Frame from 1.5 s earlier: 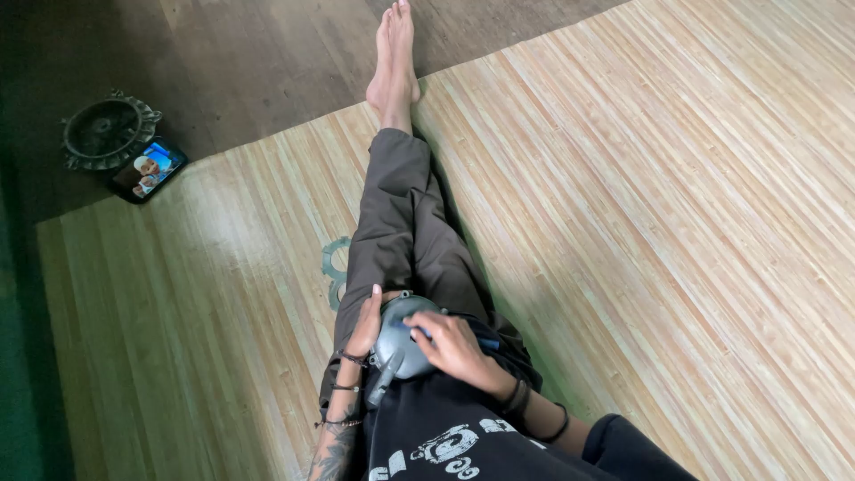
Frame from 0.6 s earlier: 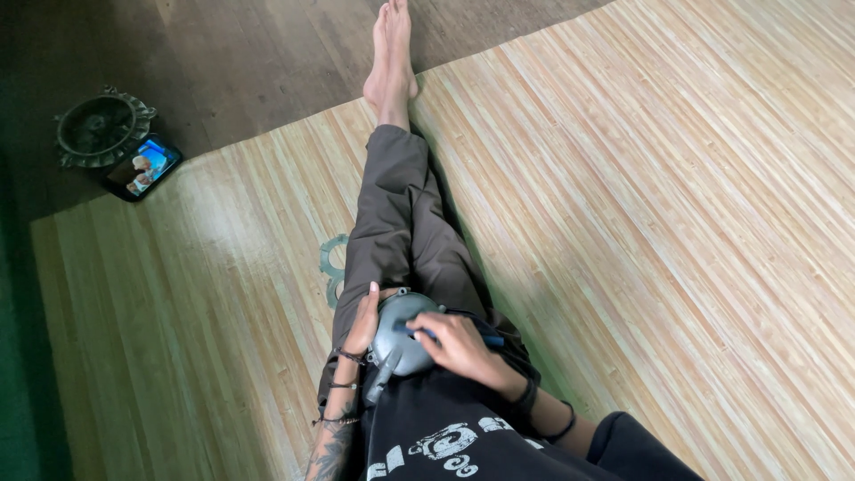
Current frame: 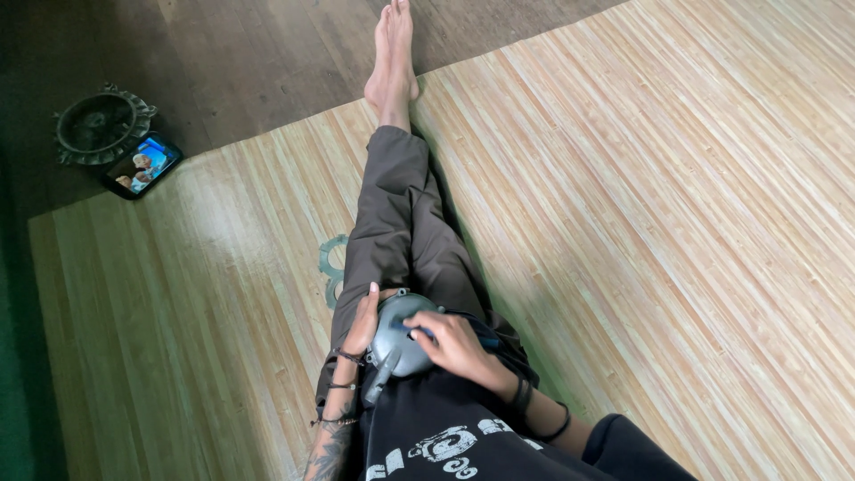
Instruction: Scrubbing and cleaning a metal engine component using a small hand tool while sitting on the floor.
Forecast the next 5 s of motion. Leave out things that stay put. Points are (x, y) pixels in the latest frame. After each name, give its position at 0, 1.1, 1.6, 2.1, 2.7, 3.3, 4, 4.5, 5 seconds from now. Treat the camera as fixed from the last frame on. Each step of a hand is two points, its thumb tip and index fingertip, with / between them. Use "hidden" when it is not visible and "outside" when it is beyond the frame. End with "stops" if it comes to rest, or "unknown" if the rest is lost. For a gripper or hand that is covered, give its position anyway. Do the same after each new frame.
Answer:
small blue brush: (445, 334) (434, 346) (435, 319) (425, 350) (422, 348) (412, 338) (411, 338) (405, 316) (426, 348)
left hand: (390, 271)/(400, 284) (376, 282)/(395, 291) (372, 282)/(395, 289) (369, 280)/(397, 302) (368, 281)/(392, 312) (371, 280)/(396, 306) stops
right hand: (412, 331)/(406, 324) (415, 344)/(408, 337) (425, 310)/(407, 292) (425, 349)/(407, 322) (421, 349)/(408, 324) (411, 339)/(398, 313) (408, 337)/(396, 313) (405, 313)/(392, 292) (427, 349)/(413, 325)

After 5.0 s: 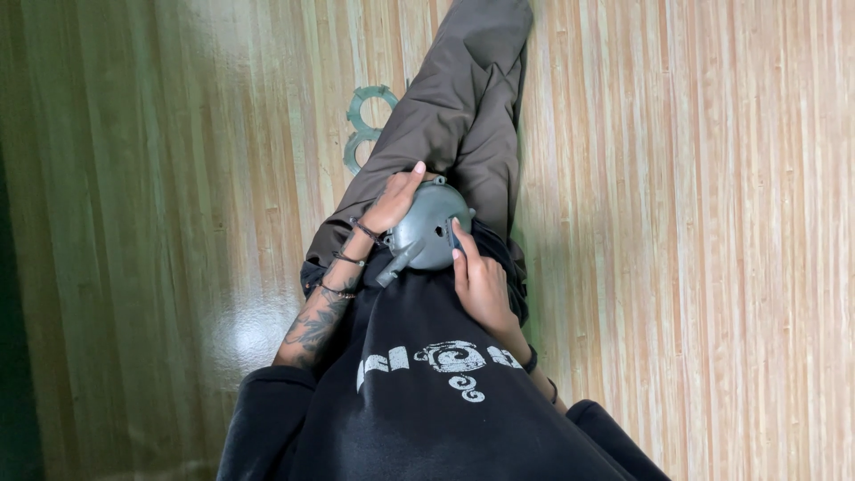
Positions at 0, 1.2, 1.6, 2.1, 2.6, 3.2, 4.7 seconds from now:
small blue brush: (457, 251) (459, 223) (457, 248) (454, 233) (452, 207) (449, 208) (437, 243)
left hand: (432, 157)/(439, 193) (442, 157)/(445, 176) (433, 162)/(440, 186) (438, 160)/(445, 185) (437, 158)/(448, 186) (427, 161)/(440, 190) (443, 160)/(441, 176)
right hand: (459, 253)/(453, 222) (460, 226)/(456, 199) (459, 253)/(453, 225) (456, 236)/(451, 206) (455, 209)/(449, 180) (450, 210)/(446, 179) (434, 242)/(426, 207)

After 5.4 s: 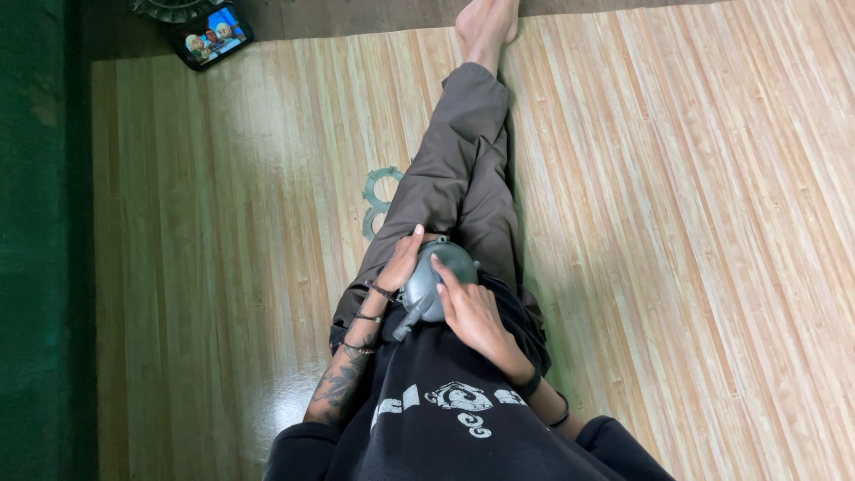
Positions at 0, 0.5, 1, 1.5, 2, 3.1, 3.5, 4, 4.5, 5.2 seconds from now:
small blue brush: (445, 289) (461, 280) (443, 307) (463, 290) (483, 278) (470, 321) (482, 297) (487, 295) (477, 315) (480, 298)
left hand: (438, 217)/(442, 231) (436, 219)/(443, 233) (437, 217)/(444, 233) (433, 218)/(439, 233) (429, 218)/(442, 238) (425, 219)/(443, 245) (426, 220)/(442, 241) (424, 220)/(442, 242) (423, 221)/(442, 250) (421, 220)/(440, 252)
right hand: (443, 287)/(431, 259) (454, 276)/(441, 249) (436, 306)/(420, 282) (456, 289)/(443, 268) (466, 272)/(452, 258) (448, 310)/(439, 298) (467, 284)/(458, 271) (472, 284)/(462, 273) (457, 306)/(450, 295) (468, 287)/(463, 278)

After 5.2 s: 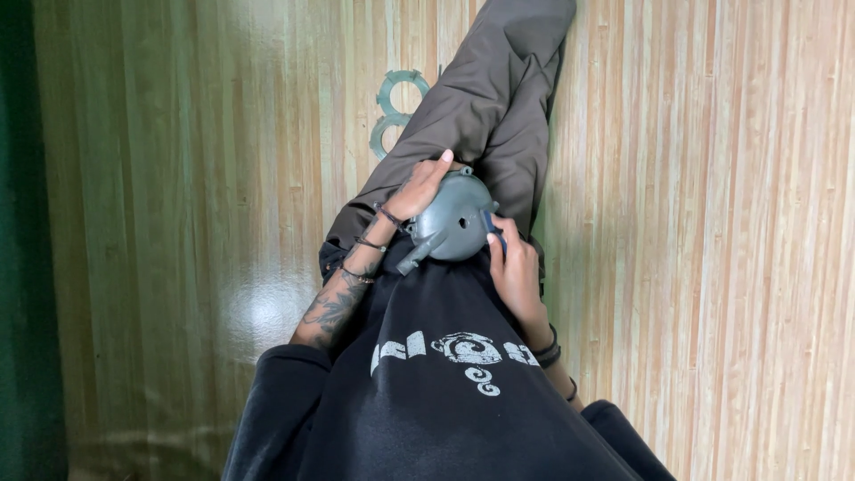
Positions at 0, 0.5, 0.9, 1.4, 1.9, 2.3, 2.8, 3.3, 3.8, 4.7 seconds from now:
small blue brush: (502, 246) (505, 218) (506, 240) (502, 220) (496, 218) (479, 248) (500, 225) (514, 244) (483, 260) (500, 253)
left hand: (456, 145)/(464, 185) (453, 145)/(463, 185) (455, 144)/(461, 184) (464, 146)/(467, 172) (469, 144)/(467, 162) stops
right hand: (492, 231)/(488, 220) (496, 204)/(492, 192) (499, 236)/(489, 215) (491, 204)/(486, 187) (473, 206)/(466, 191) (460, 241)/(450, 231) (489, 214)/(482, 197) (498, 239)/(489, 221) (466, 250)/(457, 232) (478, 244)/(471, 230)

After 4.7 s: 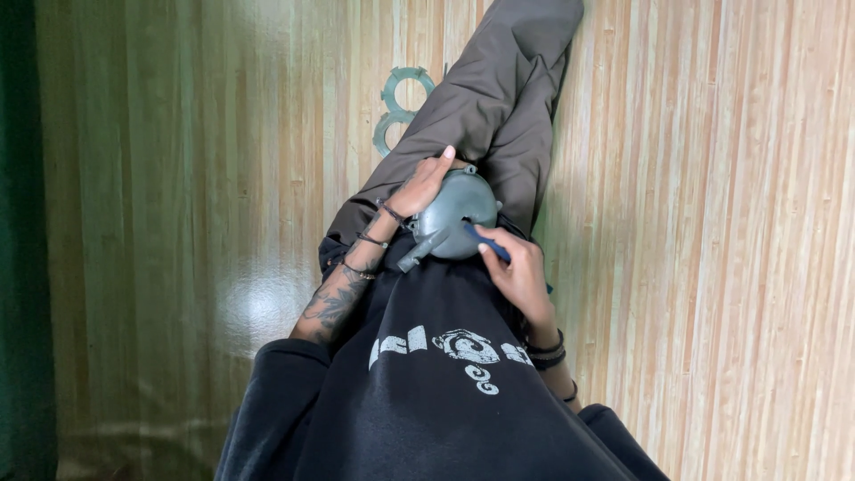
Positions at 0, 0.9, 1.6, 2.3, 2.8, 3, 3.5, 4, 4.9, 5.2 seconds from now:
small blue brush: (502, 253) (497, 265) (489, 234) (500, 246) (498, 251) (503, 247) (508, 244) (500, 247) (471, 271) (478, 267)
left hand: (474, 143)/(472, 164) (467, 144)/(467, 165) (471, 142)/(468, 165) (456, 147)/(456, 164) (471, 141)/(469, 162) (470, 142)/(469, 162) stops
right hand: (480, 243)/(474, 228) (478, 253)/(472, 238) (481, 225)/(478, 197) (497, 248)/(492, 234) (488, 253)/(483, 236) (495, 246)/(492, 255) (508, 239)/(499, 258) (497, 245)/(495, 266) (461, 269)/(470, 284) (470, 264)/(478, 282)

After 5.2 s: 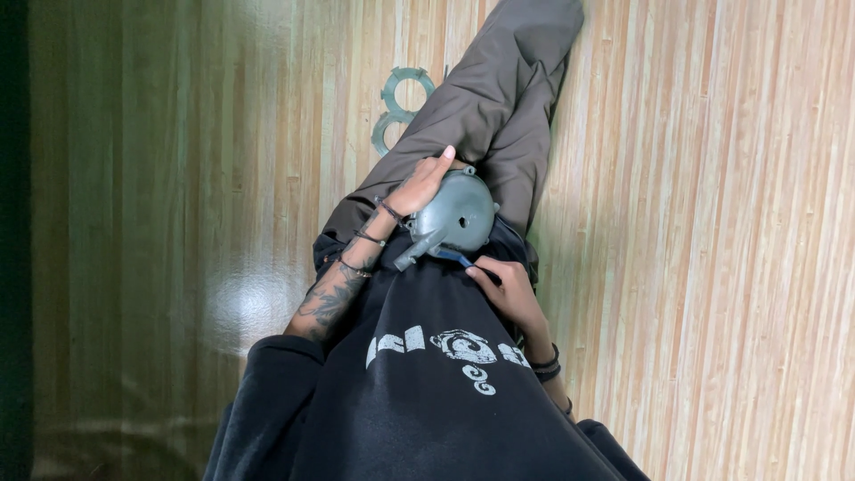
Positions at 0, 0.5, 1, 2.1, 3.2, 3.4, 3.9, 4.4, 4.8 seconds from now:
small blue brush: (476, 269) (506, 246) (508, 242) (483, 246) (493, 260) (496, 251) (495, 248) stops
right hand: (468, 266)/(475, 284) (503, 242)/(492, 257) (510, 236)/(505, 227) (463, 241)/(463, 234) (493, 259)/(493, 260) (499, 246)/(495, 253) (498, 243)/(497, 245) (493, 224)/(493, 194) (494, 217)/(495, 191)

